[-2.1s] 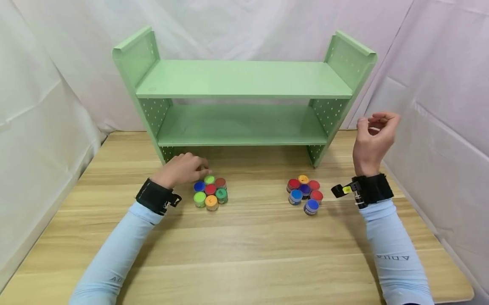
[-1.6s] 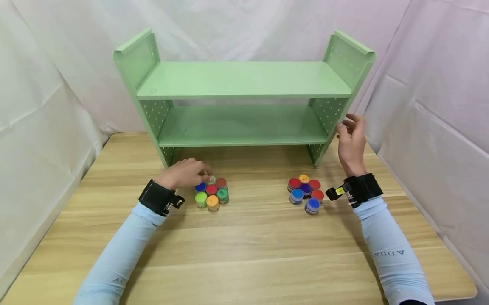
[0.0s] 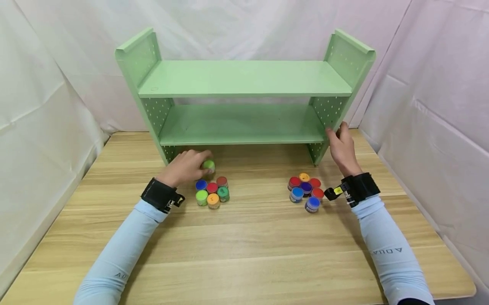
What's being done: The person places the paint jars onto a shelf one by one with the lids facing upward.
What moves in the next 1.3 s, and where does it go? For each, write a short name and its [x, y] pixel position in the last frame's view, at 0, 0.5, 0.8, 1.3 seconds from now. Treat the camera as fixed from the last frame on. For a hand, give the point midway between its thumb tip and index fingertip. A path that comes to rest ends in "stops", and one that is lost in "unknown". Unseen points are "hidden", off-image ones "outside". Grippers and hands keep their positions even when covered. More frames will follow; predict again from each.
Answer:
paint jar with lime green lid: [209, 168] [216, 164] [219, 161] [216, 147]
left hand: [210, 168] [216, 167] [221, 162] [217, 147]

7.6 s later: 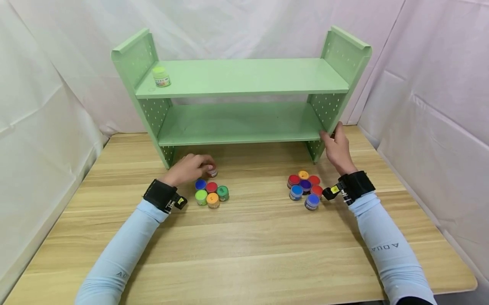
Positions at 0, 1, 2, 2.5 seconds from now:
paint jar with reddish-brown lid: [212, 171] [209, 169] [213, 158] [209, 137]
left hand: [213, 168] [212, 170] [214, 158] [211, 136]

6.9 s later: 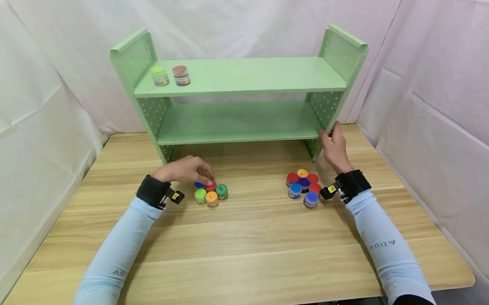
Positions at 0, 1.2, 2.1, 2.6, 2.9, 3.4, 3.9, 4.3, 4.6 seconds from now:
paint jar with blue lid: [199, 185] [202, 176] [205, 168] [206, 169] [207, 163] [213, 156] [214, 143] [215, 127] [209, 109]
left hand: [211, 184] [205, 174] [208, 169] [208, 169] [209, 165] [214, 156] [216, 143] [214, 126] [208, 110]

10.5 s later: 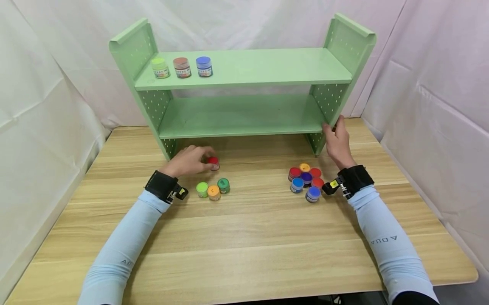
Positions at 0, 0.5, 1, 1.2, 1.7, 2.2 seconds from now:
paint jar with red lid: [214, 163] [213, 164] [213, 164] [213, 164] [213, 159] [217, 150]
left hand: [216, 163] [215, 165] [215, 164] [215, 164] [215, 161] [219, 150]

